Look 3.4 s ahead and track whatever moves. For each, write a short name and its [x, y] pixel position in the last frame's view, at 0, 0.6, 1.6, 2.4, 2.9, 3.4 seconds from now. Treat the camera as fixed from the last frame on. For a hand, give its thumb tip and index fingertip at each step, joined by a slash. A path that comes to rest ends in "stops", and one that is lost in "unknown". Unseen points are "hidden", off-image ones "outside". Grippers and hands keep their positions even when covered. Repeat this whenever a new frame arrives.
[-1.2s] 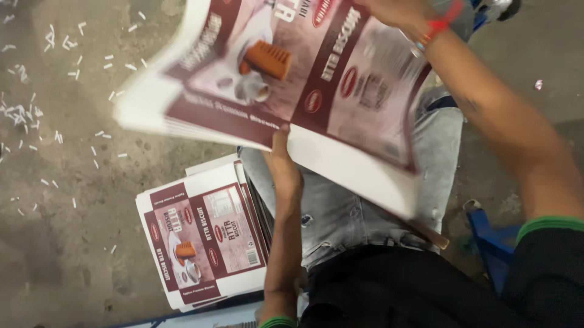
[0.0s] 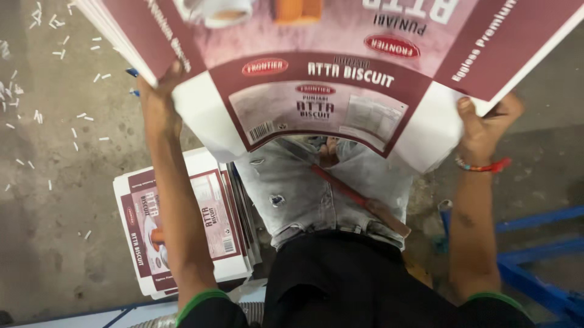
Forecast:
bunch of printed biscuit box sheets: [315, 55] [328, 65] [180, 240] [179, 231] stops
long red knife with wooden handle: [361, 200] [361, 200] [361, 200] [332, 220] [376, 194] [432, 115]
roll of printed biscuit packaging on grey core: hidden hidden [245, 108] [245, 108] [303, 62] [306, 57]
left hand: [181, 74]/[171, 60] [245, 122]/[231, 112] [209, 282]/[210, 295] [200, 231]/[191, 238] [271, 43]/[257, 33] [278, 63]/[268, 54]
right hand: [459, 101]/[463, 101] [412, 124]/[422, 104] [173, 241]/[161, 229] [371, 234]/[372, 210] [399, 209]/[396, 201] [405, 125]/[407, 124]

